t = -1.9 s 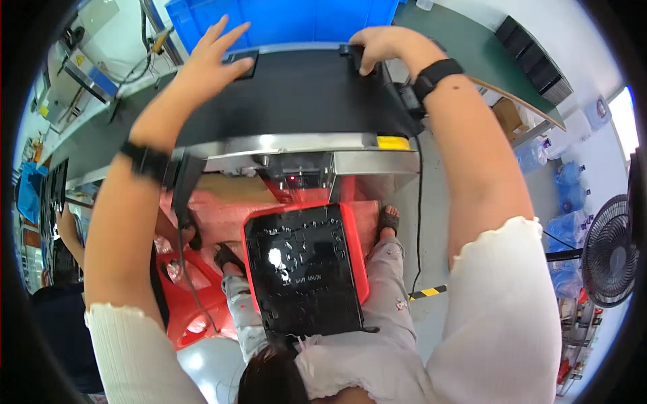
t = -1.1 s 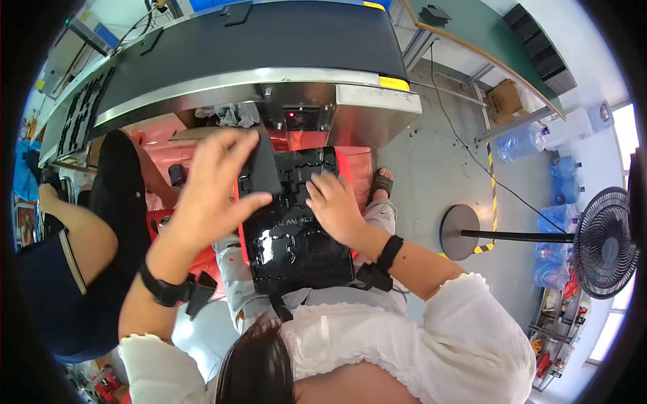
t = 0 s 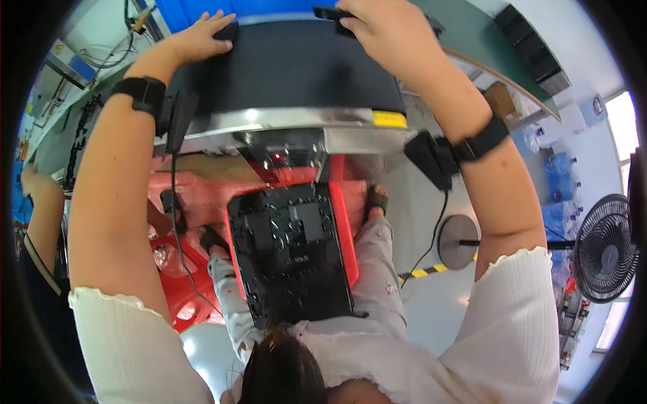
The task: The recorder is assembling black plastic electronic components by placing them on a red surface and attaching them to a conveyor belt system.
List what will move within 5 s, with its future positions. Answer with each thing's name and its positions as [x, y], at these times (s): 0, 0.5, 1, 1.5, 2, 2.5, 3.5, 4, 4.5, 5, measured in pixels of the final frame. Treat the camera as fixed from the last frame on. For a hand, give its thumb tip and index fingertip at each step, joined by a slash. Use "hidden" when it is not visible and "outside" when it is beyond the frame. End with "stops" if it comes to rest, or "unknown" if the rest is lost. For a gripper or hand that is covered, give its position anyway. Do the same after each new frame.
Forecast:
black plastic tray: [85, 126] [85, 126] [85, 126] [224, 118] [288, 252] [291, 244] [289, 252] [293, 260] stops
flat black component: [339, 19] [329, 269] [323, 290] [320, 285] hidden hidden hidden hidden hidden hidden
flat black component: [227, 32] [277, 232] [270, 285] [276, 292] hidden hidden hidden hidden hidden hidden
flat black component: hidden hidden hidden [79, 132] [79, 132] [79, 132] [79, 132] [79, 132] [335, 133] [313, 235]
flat black component: hidden hidden hidden hidden hidden hidden hidden hidden [273, 45] [261, 246]
left hand: [220, 36]/[223, 10] [278, 240]/[275, 187] [281, 299]/[279, 276] [251, 288]/[241, 258] [247, 255]/[240, 248] [250, 249]/[250, 245] [247, 266]/[247, 256] [220, 71]/[217, 38] [274, 60]/[268, 24] [274, 253]/[264, 219]
right hand: [343, 32]/[341, 12] [329, 288]/[315, 267] [330, 292]/[317, 269] [288, 188]/[282, 171] [310, 296]/[322, 272] [329, 225]/[329, 222] [329, 245]/[337, 236] [400, 13]/[410, 27] [357, 135]/[363, 143] [318, 259]/[327, 234]

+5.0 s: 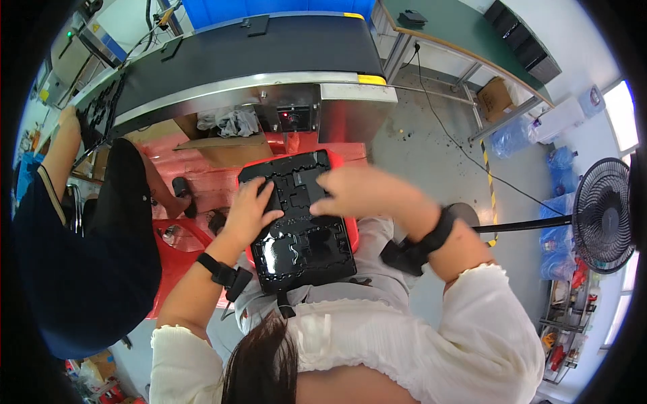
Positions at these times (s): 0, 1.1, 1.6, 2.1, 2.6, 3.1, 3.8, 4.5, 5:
black plastic tray: [101, 106] [101, 106] [101, 106] [101, 106] [253, 79] [317, 126] [307, 232] [298, 221] [298, 215]
flat black component: [257, 25] [327, 151] [322, 238] [326, 237] [326, 240] [326, 240] hidden hidden hidden
flat black component: [171, 48] [237, 34] [279, 254] [285, 251] [285, 248] [283, 245] [283, 245] hidden hidden
flat black component: hidden hidden hidden hidden hidden hidden [258, 52] [258, 52] [366, 25]
flat black component: hidden hidden hidden hidden hidden hidden [188, 52] [188, 52] [297, 23]
left hand: [279, 214]/[271, 181] [279, 49]/[265, 33] [287, 272]/[280, 235] [296, 269]/[286, 240] [294, 265]/[282, 230] [307, 269]/[308, 236] [258, 226]/[259, 219] [263, 244]/[243, 211] [298, 33]/[301, 15]
right hand: [316, 203]/[325, 186] [338, 145]/[333, 136] [325, 243]/[319, 224] [341, 257]/[338, 240] [325, 97]/[300, 69] [384, 118]/[397, 95] [327, 281]/[327, 259] [372, 13]/[383, 21] [368, 45]/[381, 58]

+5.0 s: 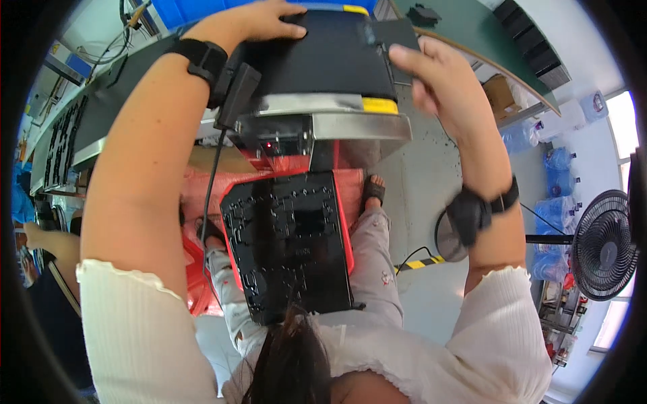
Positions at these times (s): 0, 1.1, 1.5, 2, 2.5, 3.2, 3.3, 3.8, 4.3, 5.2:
black plastic tray: [63, 141] [63, 141] [63, 141] [63, 141] [63, 141] [283, 86] [292, 106] [292, 266] [292, 246] [290, 252]
flat black component: [394, 42] [318, 211] [318, 211] [318, 211] [318, 211] [318, 211] [318, 211] hidden hidden hidden
flat black component: [290, 20] [264, 220] [266, 223] [266, 223] [266, 223] [266, 223] [266, 223] hidden hidden hidden
flat black component: [89, 119] [89, 119] [377, 41] [332, 258] [335, 272] [332, 271] [332, 271] hidden hidden hidden
flat black component: [116, 71] [116, 71] [244, 25] [267, 83] [281, 273] [288, 283] [288, 283] hidden hidden hidden
flat black component: hidden hidden hidden hidden hidden hidden [129, 91] [129, 91] [129, 91] [391, 15]
flat black component: hidden hidden hidden hidden hidden [70, 139] [70, 139] [70, 139] [70, 139] [276, 21]
left hand: [291, 33]/[295, 10] [276, 243]/[269, 211] [253, 26]/outside [284, 141]/[289, 79] [286, 302]/[288, 277] [296, 264]/[287, 231] [299, 264]/[286, 229] [253, 248]/[247, 238] [252, 245]/[237, 226] [280, 31]/[284, 7]
right hand: [387, 63]/[400, 78] [333, 18]/outside [371, 37]/[371, 13] [334, 286]/[327, 261] [351, 280]/[331, 274] [355, 144]/[334, 116] [350, 177]/[335, 150] [303, 286]/[307, 262] [329, 239]/[339, 230] [385, 24]/[399, 38]

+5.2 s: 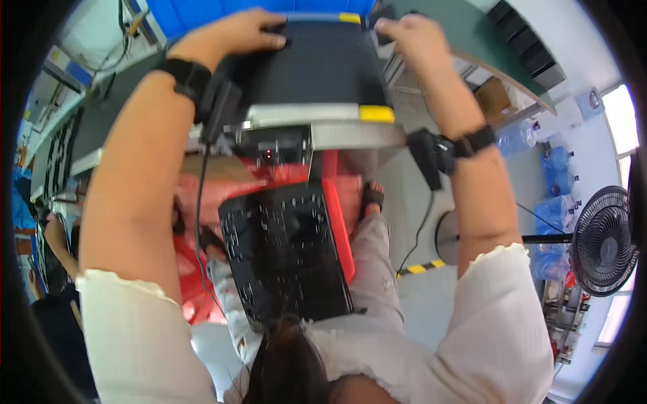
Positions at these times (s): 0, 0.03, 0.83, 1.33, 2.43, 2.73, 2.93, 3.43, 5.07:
black plastic tray: [59, 154] [59, 154] [59, 154] [59, 154] [59, 154] [59, 154] [243, 94] [253, 195] [286, 249]
flat black component: [382, 22] [382, 32] [308, 219] [308, 219] [308, 219] [308, 219] [308, 219] [308, 219] hidden
flat black component: [273, 30] [275, 30] [262, 225] [257, 227] [257, 227] [257, 227] [257, 227] [257, 227] hidden
flat black component: [54, 169] [54, 169] [54, 169] [350, 27] [320, 271] [322, 280] [322, 280] [322, 280] hidden
flat black component: [107, 86] [107, 86] [107, 86] [107, 86] [269, 298] [270, 303] [271, 301] [270, 305] hidden
flat black component: hidden hidden hidden hidden hidden [65, 205] [65, 205] hidden [374, 36]
left hand: [278, 40]/[281, 17] [276, 40]/[280, 17] [268, 242]/[264, 216] [246, 107]/[250, 78] [279, 302]/[274, 277] [281, 307]/[276, 280] [278, 298]/[279, 278] [274, 302]/[275, 278] [226, 127]/[224, 115]
right hand: [377, 31]/[391, 44] [377, 29]/[390, 45] [315, 271]/[330, 246] [345, 13]/[366, 15] [331, 305]/[316, 285] [309, 268]/[288, 232] [312, 126]/[282, 68] [312, 257]/[345, 215] [362, 29]/[382, 35]

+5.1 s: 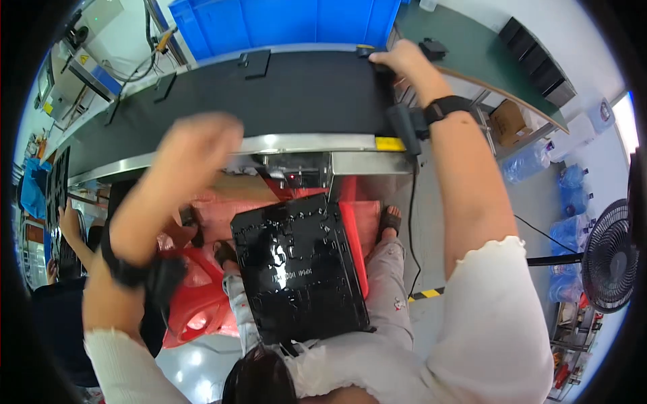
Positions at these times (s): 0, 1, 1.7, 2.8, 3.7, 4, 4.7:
black plastic tray: [58, 187] [58, 187] [58, 187] [58, 187] [58, 187] [58, 187] [305, 317]
flat black component: [380, 63] [314, 233] [302, 229] [302, 229] [302, 229] [302, 229] hidden
flat black component: [256, 65] [258, 241] [259, 240] [255, 230] [255, 230] [255, 230] hidden
flat black component: [164, 87] [164, 87] [164, 87] [324, 286] [327, 283] [322, 289] hidden
flat black component: [111, 111] [111, 111] [111, 111] [286, 176] [272, 325] [269, 315] hidden
left hand: [241, 151]/[239, 139] [267, 254]/[254, 208] [269, 257]/[266, 230] [290, 181]/[288, 120] [288, 315]/[280, 290] [285, 311]/[281, 288] [252, 280]/[241, 255]
right hand: [369, 55]/[388, 60] [316, 255]/[302, 239] [334, 185]/[316, 176] [335, 292]/[333, 287] [336, 307]/[327, 290] [338, 303]/[320, 288] [284, 352]/[272, 332]

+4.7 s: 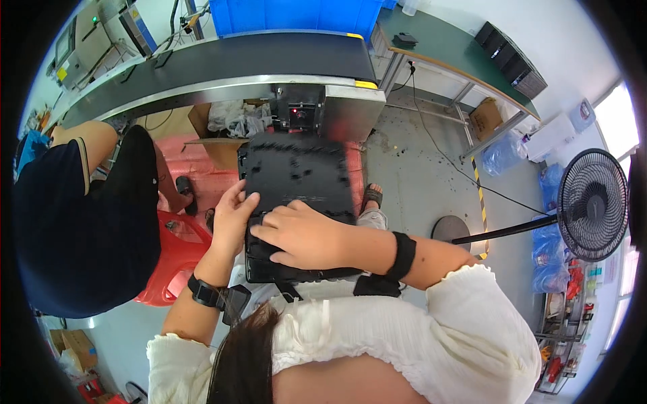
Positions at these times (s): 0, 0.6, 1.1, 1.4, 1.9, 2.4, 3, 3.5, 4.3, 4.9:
black plastic tray: [301, 202] [290, 206] [299, 217] [299, 214] [296, 215] [294, 209] stops
flat black component: [162, 60] [162, 60] [162, 60] [162, 60] [162, 60] [327, 43] [307, 158] [311, 171] stops
flat black component: [126, 74] [126, 74] [126, 74] [126, 74] [126, 74] [126, 74] [273, 66] [269, 182] stops
flat black component: hidden hidden [146, 64] [146, 64] [146, 64] [146, 64] [146, 64] [146, 64] [320, 56] [323, 228]
flat black component: hidden hidden hidden hidden [131, 69] [131, 69] [131, 69] [131, 69] [237, 44] [270, 227]
left hand: [255, 194]/[248, 179] [248, 190]/[254, 192] [260, 207]/[262, 203] [258, 204]/[257, 200] [256, 209]/[252, 209] [264, 35]/[263, 18] [275, 83]/[276, 51] [275, 205]/[272, 178] [238, 48]/[241, 35] [280, 238]/[275, 199]
right hand: [276, 253]/[268, 229] [323, 169]/[324, 173] [334, 200]/[326, 195] [336, 198]/[337, 204] [338, 199]/[350, 208] [332, 48]/[331, 25] [312, 177]/[300, 143] [315, 144]/[308, 137] [318, 71]/[313, 38] [327, 256]/[317, 235]

